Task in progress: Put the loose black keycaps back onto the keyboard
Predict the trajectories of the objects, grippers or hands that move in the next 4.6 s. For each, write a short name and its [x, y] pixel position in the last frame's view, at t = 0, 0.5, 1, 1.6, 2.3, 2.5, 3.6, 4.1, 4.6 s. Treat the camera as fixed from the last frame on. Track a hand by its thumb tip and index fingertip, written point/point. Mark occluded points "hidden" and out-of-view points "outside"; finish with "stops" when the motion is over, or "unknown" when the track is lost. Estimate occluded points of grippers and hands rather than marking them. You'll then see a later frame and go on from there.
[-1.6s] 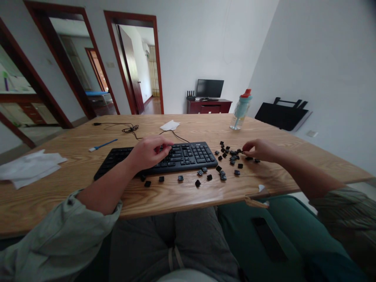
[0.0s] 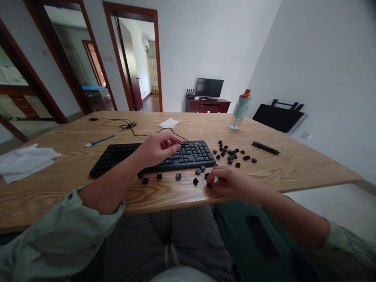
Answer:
black keycap: [209, 185] [201, 184] [200, 180] stops
black keycap: hidden hidden hidden [235, 152] [233, 151] [227, 152] [227, 172] stops
left hand: [180, 147]/[182, 145] [177, 149]/[180, 147] [178, 150]/[180, 149] [171, 146]/[175, 145] [164, 144]/[165, 143] [165, 144]/[166, 144] stops
right hand: [216, 187]/[208, 186] [208, 186]/[200, 181] [200, 184]/[202, 182] [237, 154]/[237, 155] [233, 153]/[233, 153] [229, 153]/[222, 152] [229, 171]/[227, 171] [237, 148]/[233, 147] [241, 155]/[238, 155]

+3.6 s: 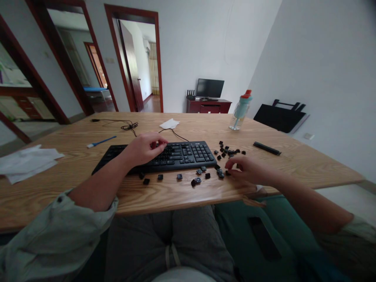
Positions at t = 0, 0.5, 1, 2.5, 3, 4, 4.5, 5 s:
black keycap: hidden [238, 151] [238, 153] [226, 162] stops
black keycap: hidden hidden hidden hidden [230, 152] [218, 154] [235, 166] [242, 167]
right hand: [230, 172]/[227, 172] [237, 149]/[233, 147] [241, 156]/[239, 156] [224, 166]/[224, 163] [233, 155]/[229, 154] [222, 160]/[219, 153] [237, 169]/[236, 168] [249, 149]/[246, 148]

